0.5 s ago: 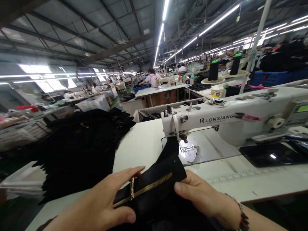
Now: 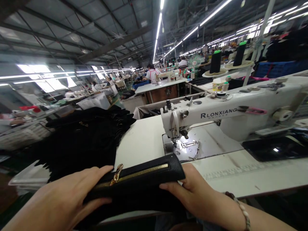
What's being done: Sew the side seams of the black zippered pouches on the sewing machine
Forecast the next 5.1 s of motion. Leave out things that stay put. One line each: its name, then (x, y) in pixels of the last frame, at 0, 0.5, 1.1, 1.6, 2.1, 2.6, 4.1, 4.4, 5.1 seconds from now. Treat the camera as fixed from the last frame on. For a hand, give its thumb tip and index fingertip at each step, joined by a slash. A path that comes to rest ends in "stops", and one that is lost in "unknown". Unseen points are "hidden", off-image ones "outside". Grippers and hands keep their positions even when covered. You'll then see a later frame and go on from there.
black zippered pouch: (137, 191) (147, 195) (158, 193) (160, 194) (159, 193) (155, 189) (162, 166) stops
right hand: (160, 185)/(150, 182) (167, 188)/(161, 187) (171, 176)/(180, 186) (173, 170)/(185, 180) (172, 169)/(182, 174) (181, 171)/(169, 169) (181, 155)/(181, 158) stops

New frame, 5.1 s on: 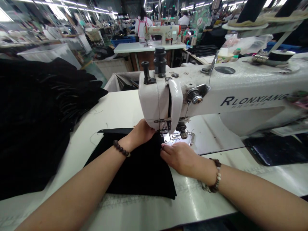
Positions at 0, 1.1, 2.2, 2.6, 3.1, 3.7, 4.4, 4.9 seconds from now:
black zippered pouch: (136, 167) (128, 154) (130, 154) (129, 152) stops
left hand: (155, 127)/(160, 126) (153, 142)/(160, 137) (137, 134)/(135, 145) (138, 137)/(136, 148) (141, 147)/(145, 147) (154, 169)/(159, 163) (161, 178)/(168, 174) (160, 183)/(168, 176)
right hand: (165, 155)/(166, 158) (166, 149)/(163, 150) (172, 174)/(171, 163) (168, 172)/(162, 161) (171, 189)/(175, 184) (176, 189)/(178, 189) (177, 197)/(181, 196) (179, 204)/(184, 197)

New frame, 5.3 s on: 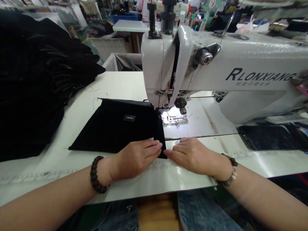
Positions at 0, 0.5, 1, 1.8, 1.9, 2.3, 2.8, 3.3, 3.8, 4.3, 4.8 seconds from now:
black zippered pouch: (124, 127) (124, 122) (125, 107) (123, 98) (124, 97) (123, 99) (113, 161) (113, 172) (130, 175) (134, 180) (134, 186)
left hand: (156, 156)/(161, 153) (154, 152)/(161, 149) (152, 130)/(159, 130) (153, 114)/(157, 117) (153, 113)/(157, 117) (154, 116)/(156, 117) (150, 127)/(157, 121) (153, 130)/(157, 123) (162, 182)/(162, 151) outside/(159, 216) outside/(172, 229)
right hand: (171, 155)/(167, 154) (175, 155)/(165, 150) (172, 135)/(162, 130) (171, 130)/(163, 127) (171, 130)/(163, 127) (170, 131)/(164, 128) (171, 130)/(164, 128) (172, 131)/(165, 128) (181, 159)/(181, 164) (174, 226)/(168, 227) outside

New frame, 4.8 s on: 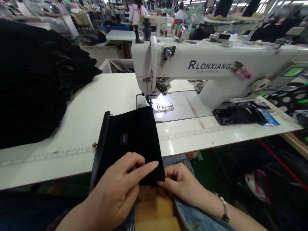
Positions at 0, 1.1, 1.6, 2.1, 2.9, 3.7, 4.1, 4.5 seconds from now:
black zippered pouch: (130, 146) (129, 147) (126, 148) (130, 143) (129, 115) (128, 96) (126, 91) (126, 92)
left hand: (134, 173)/(156, 164) (152, 184)/(159, 182) (142, 194)/(157, 184) (156, 176)/(160, 180) (148, 136)/(150, 141) (145, 110)/(147, 114) (144, 106)/(146, 109) (145, 105)/(146, 108)
right hand: (155, 182)/(163, 191) (161, 181)/(168, 193) (163, 193)/(168, 188) (169, 175)/(169, 183) (160, 142)/(156, 144) (154, 119)/(151, 115) (152, 116)/(152, 115) (152, 116)/(152, 116)

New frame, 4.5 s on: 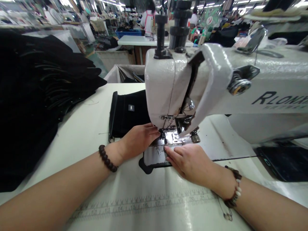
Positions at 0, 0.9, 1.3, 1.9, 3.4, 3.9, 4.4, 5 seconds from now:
black zippered pouch: (134, 114) (117, 187) (123, 199) (108, 225) (122, 161) (124, 139) (125, 138) (125, 135)
left hand: (157, 134)/(159, 137) (160, 159)/(164, 151) (163, 162)/(166, 152) outside/(172, 209) (159, 181)/(168, 170) (156, 151)/(165, 147) (156, 151)/(163, 146) (153, 155)/(163, 146)
right hand: (168, 157)/(167, 151) (171, 158)/(168, 153) (176, 158)/(170, 155) (190, 221)/(173, 206) (175, 185)/(173, 186) (171, 152)/(175, 157) (179, 155)/(185, 159) (169, 160)/(169, 146)

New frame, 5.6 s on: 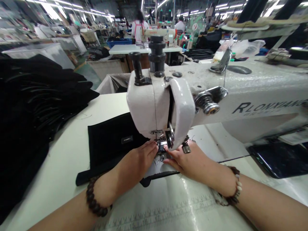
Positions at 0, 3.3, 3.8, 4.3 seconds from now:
black zippered pouch: (26, 96) (26, 96) (26, 96) outside

